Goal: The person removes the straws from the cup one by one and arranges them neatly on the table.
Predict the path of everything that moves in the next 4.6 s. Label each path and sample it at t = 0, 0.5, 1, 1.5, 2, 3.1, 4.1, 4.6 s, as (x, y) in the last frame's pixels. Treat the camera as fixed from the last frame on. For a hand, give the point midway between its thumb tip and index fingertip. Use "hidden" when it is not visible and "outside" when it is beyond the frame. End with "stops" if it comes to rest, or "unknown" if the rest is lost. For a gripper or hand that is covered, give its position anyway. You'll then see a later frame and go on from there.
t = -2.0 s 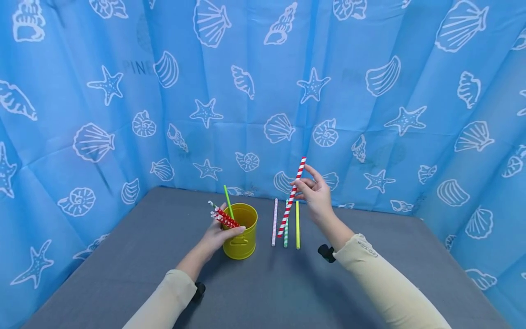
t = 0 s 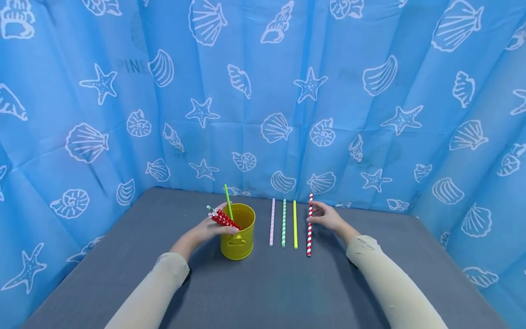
right hand: (313, 210) (307, 214) (308, 214) (314, 223) (310, 224) (313, 222) (294, 203) (267, 206)

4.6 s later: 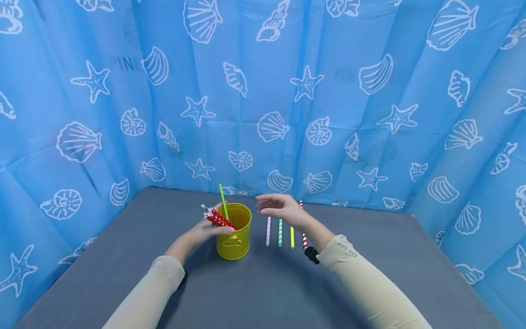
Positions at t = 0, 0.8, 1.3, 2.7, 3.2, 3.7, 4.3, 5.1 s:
red straw with small white dots: hidden hidden (218, 220) (258, 198) (269, 190) (288, 195) (305, 208) (317, 219)
right hand: (264, 205) (230, 213) (222, 214) (269, 185) (286, 169) (300, 170) (309, 185) (318, 197)

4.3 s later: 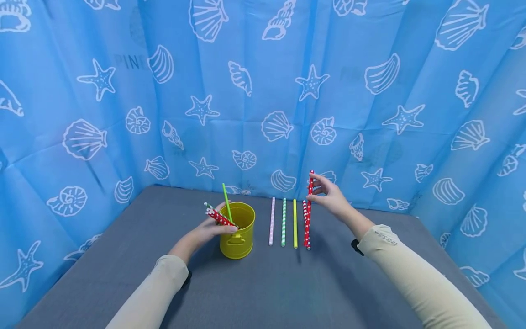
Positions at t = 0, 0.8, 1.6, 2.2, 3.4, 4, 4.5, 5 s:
red straw with small white dots: (309, 208) (321, 220) (325, 226) (324, 223) stops
right hand: (313, 185) (322, 197) (321, 211) (325, 224) (319, 221) stops

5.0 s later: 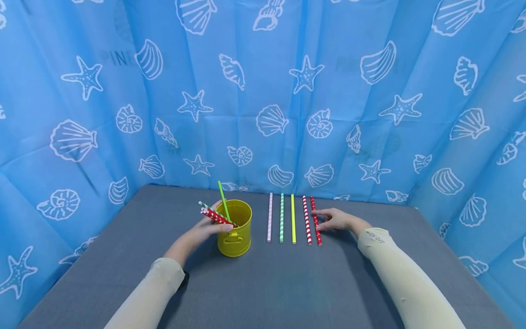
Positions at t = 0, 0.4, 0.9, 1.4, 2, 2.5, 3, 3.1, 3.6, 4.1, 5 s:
red straw with white hearts: hidden hidden hidden hidden hidden (220, 220) (216, 218) (216, 219) (237, 210) (258, 193) (282, 188)
right hand: (318, 220) (318, 221) (319, 213) (304, 198) (259, 204) (229, 217) (221, 223) (222, 224) (239, 207) (269, 180) (290, 168)

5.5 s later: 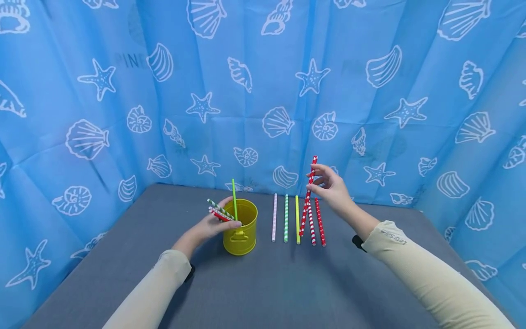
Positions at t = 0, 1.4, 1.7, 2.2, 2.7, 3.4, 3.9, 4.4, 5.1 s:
red straw with white hearts: (308, 196) (331, 220) stops
right hand: (313, 176) (332, 203) (331, 205) (330, 206) (328, 213) (330, 213) (331, 202) (313, 190) (257, 190)

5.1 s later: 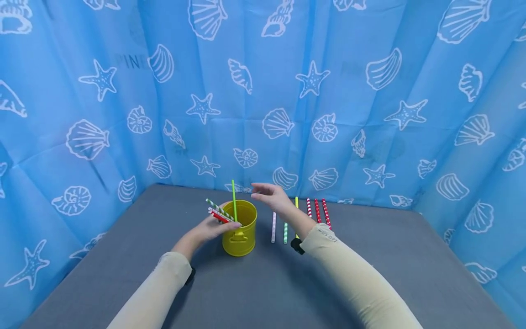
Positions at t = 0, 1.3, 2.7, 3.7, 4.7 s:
bright green straw: (234, 201) (237, 200) (286, 181) (282, 230) (277, 252)
right hand: (257, 191) (241, 195) (305, 155) (291, 203) (285, 221)

